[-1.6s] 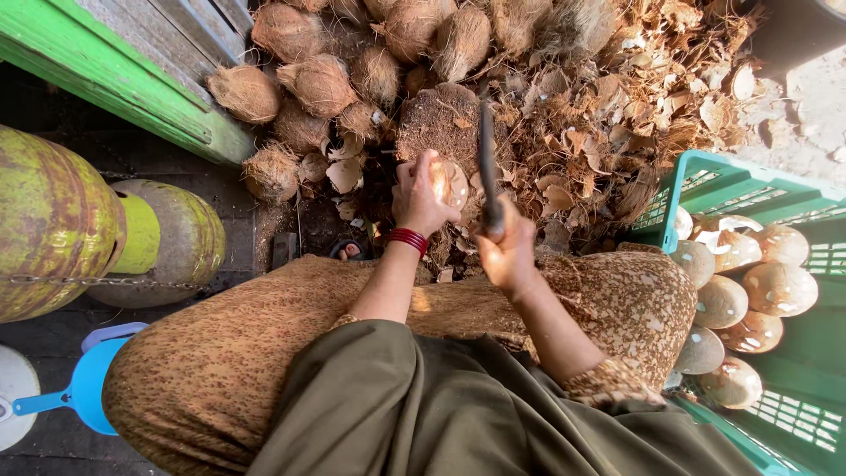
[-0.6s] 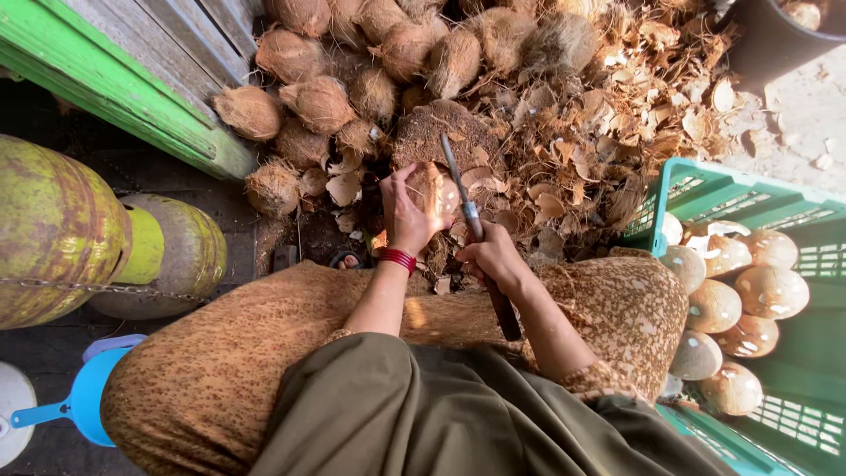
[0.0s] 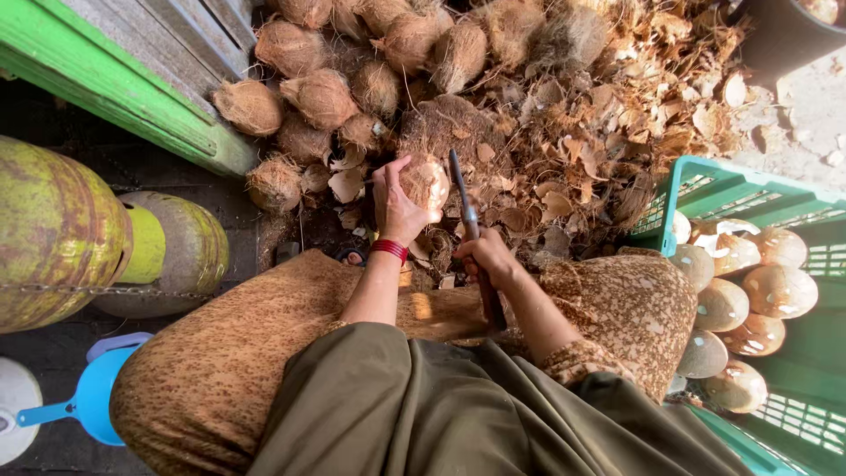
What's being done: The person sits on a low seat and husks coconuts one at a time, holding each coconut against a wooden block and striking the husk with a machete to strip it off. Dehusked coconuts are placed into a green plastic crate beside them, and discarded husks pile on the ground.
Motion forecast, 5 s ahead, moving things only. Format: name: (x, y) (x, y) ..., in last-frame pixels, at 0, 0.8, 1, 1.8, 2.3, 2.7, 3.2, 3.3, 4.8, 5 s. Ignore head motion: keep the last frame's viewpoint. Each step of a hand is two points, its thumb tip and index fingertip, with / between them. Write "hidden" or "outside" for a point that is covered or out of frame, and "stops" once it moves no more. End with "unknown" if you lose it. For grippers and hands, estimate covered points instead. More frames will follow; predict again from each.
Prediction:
machete with wooden handle: (469, 218) (481, 209) (473, 222) (461, 207) (465, 214) (475, 209) (495, 200) (471, 217) (474, 231) (475, 218)
smooth tan coconut: (420, 186) (411, 190) (416, 185) (414, 193) (404, 197) (411, 200) (419, 192) stops
left hand: (440, 212)/(408, 159) (441, 201)/(386, 164) (447, 210)/(396, 164) (436, 218)/(400, 167) (425, 217)/(385, 175) (425, 216)/(389, 176) (432, 190)/(389, 178) (432, 190)/(389, 178) (441, 213)/(405, 162) (442, 208)/(400, 163)
right hand: (459, 251)/(464, 245) (464, 248)/(472, 241) (459, 255)/(466, 248) (453, 251)/(461, 243) (461, 253)/(466, 245) (466, 246)/(469, 241) (477, 237)/(475, 225) (466, 249)/(465, 236) (470, 265)/(477, 257) (466, 254)/(473, 249)

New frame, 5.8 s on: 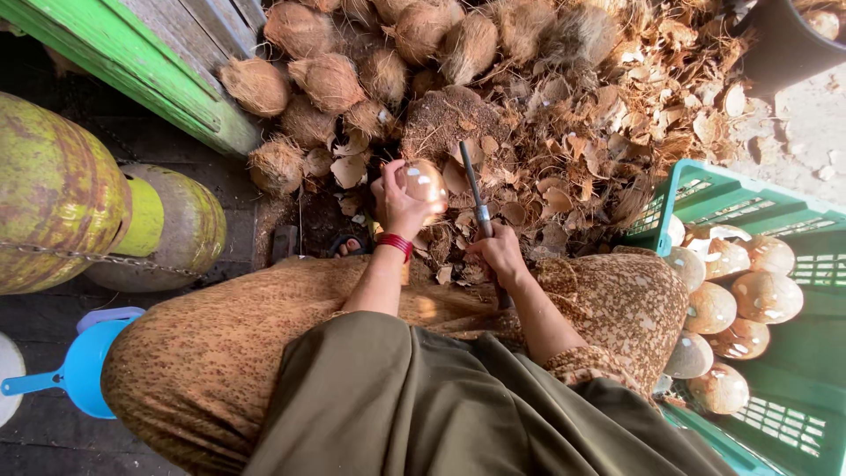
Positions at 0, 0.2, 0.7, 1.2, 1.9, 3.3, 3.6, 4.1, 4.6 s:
machete with wooden handle: (482, 214) (510, 202) (483, 188) (480, 207) (494, 209) (485, 206) (511, 207) (504, 193) (486, 219)
smooth tan coconut: (416, 189) (431, 178) (429, 181) (430, 178) (437, 178) stops
left hand: (444, 204)/(401, 162) (441, 205)/(417, 152) (446, 210)/(421, 151) (450, 211)/(425, 148) (455, 202)/(422, 152) (450, 210)/(445, 152) stops
right hand: (473, 248)/(479, 242) (491, 237)/(497, 233) (471, 231)/(482, 232) (469, 241)/(476, 238) (475, 240)/(484, 238) (471, 245)/(480, 240) (479, 237)/(487, 233) (483, 239)/(494, 235) (468, 253)/(474, 247)

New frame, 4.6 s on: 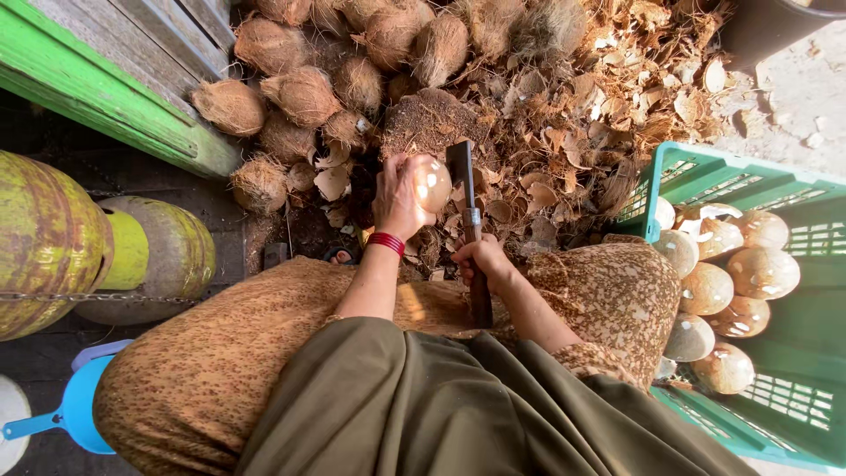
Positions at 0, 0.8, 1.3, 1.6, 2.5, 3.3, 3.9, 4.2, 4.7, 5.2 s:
machete with wooden handle: (472, 218) (471, 219) (472, 208) (472, 225) (475, 212) (454, 192) (452, 197) (483, 201) (467, 215) (460, 198)
smooth tan coconut: (423, 184) (423, 188) (428, 189) (422, 190) (421, 180) (417, 179) (415, 179) (412, 181) (403, 183) (418, 184)
left hand: (433, 221)/(422, 158) (452, 211)/(417, 156) (424, 208)/(423, 157) (430, 222)/(421, 164) (439, 211)/(413, 150) (433, 214)/(415, 153) (428, 210)/(417, 153) (425, 208)/(404, 150) (420, 209)/(393, 156) (432, 206)/(410, 155)
right hand: (457, 254)/(462, 248) (457, 256)/(465, 250) (456, 246)/(468, 239) (454, 260)/(464, 252) (459, 250)/(469, 245) (451, 233)/(459, 224) (451, 236)/(450, 225) (466, 236)/(473, 229) (454, 251)/(460, 243) (459, 234)/(463, 233)

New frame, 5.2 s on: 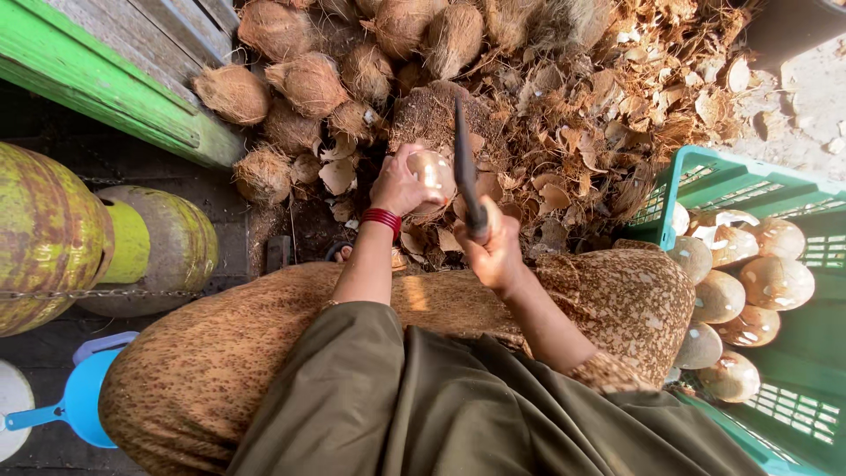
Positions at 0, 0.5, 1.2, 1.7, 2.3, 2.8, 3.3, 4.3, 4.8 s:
machete with wooden handle: (471, 198) (489, 198) (469, 213) (500, 174) (476, 184) (490, 193) (472, 220) (492, 196) (477, 180)
left hand: (441, 204)/(419, 150) (443, 187)/(395, 153) (446, 189)/(421, 141) (448, 197)/(415, 150) (448, 201)/(420, 147) (443, 204)/(404, 153) (433, 206)/(396, 159) (436, 206)/(412, 147) (441, 209)/(412, 151)
right hand: (469, 235)/(473, 235) (477, 234)/(482, 230) (460, 239)/(471, 237) (472, 221)/(478, 219) (475, 232)/(467, 220) (473, 232)/(482, 228) (456, 253)/(464, 248) (460, 234)/(472, 230) (465, 229)/(470, 223)

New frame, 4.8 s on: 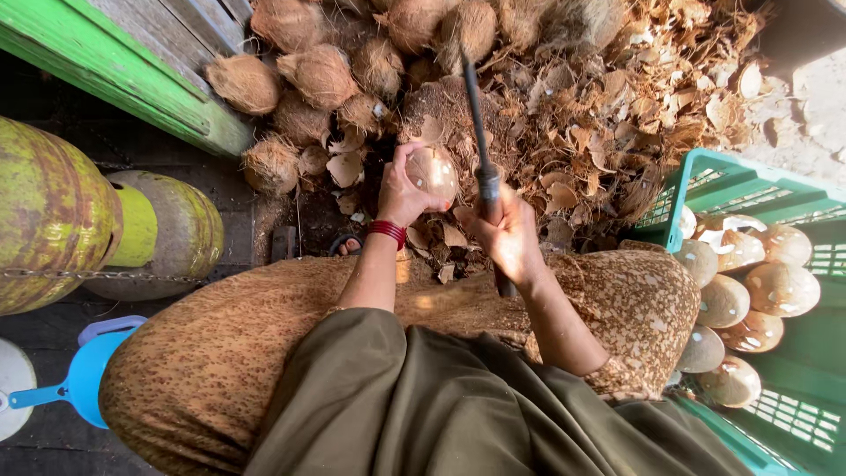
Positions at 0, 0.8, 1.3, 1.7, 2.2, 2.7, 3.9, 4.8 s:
machete with wooden handle: (486, 177) (466, 186) (489, 187) (502, 199) (476, 205) (549, 184) (509, 183) (522, 176)
smooth tan coconut: (428, 177) (430, 167) (434, 160) (443, 147) (382, 153) (333, 154) (730, 220) (730, 220)
left hand: (448, 206)/(422, 147) (454, 193)/(429, 133) (451, 193)/(438, 137) (454, 186)/(441, 122) (339, 155)/(386, 133) (278, 166)/(335, 122) (594, 174)/(575, 143) (308, 186)/(254, 150)
right hand: (473, 227)/(479, 220) (469, 222)/(471, 218) (479, 229)/(491, 221) (477, 234)/(480, 229) (461, 247)/(472, 240) (534, 216)/(541, 212) (500, 231)/(513, 218) (536, 210)/(548, 172)

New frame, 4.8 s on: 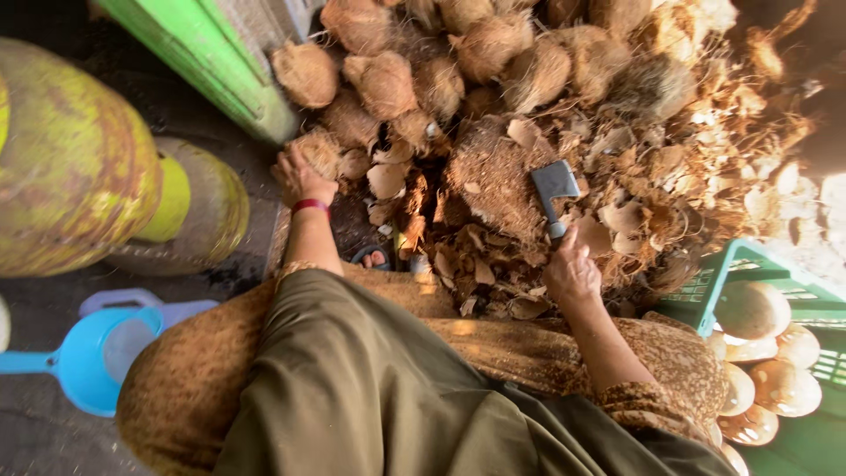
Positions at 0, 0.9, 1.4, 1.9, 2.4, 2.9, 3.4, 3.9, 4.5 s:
machete with wooden handle: (554, 222) (558, 230) (547, 220) (534, 261) (532, 261) (531, 251) stops
hairy brown coconut: (313, 156) (319, 200) (420, 183) (484, 207) (491, 202) (491, 199) (481, 201) (502, 198) (497, 192)
left hand: (339, 186)/(295, 140) (338, 189)/(279, 200) (415, 191)/(396, 165) (483, 242)/(477, 162) (485, 229)/(497, 165) (499, 235)/(494, 162) (491, 247)/(487, 169) (509, 224)/(470, 172) (499, 225)/(481, 149)
right hand: (562, 258)/(581, 224) (560, 260)/(582, 231) (556, 253)/(571, 223) (515, 281)/(515, 279) (517, 275)/(516, 262) (516, 283)/(527, 282) (517, 281)/(523, 279) (518, 280)/(521, 278) (510, 274)/(516, 273)

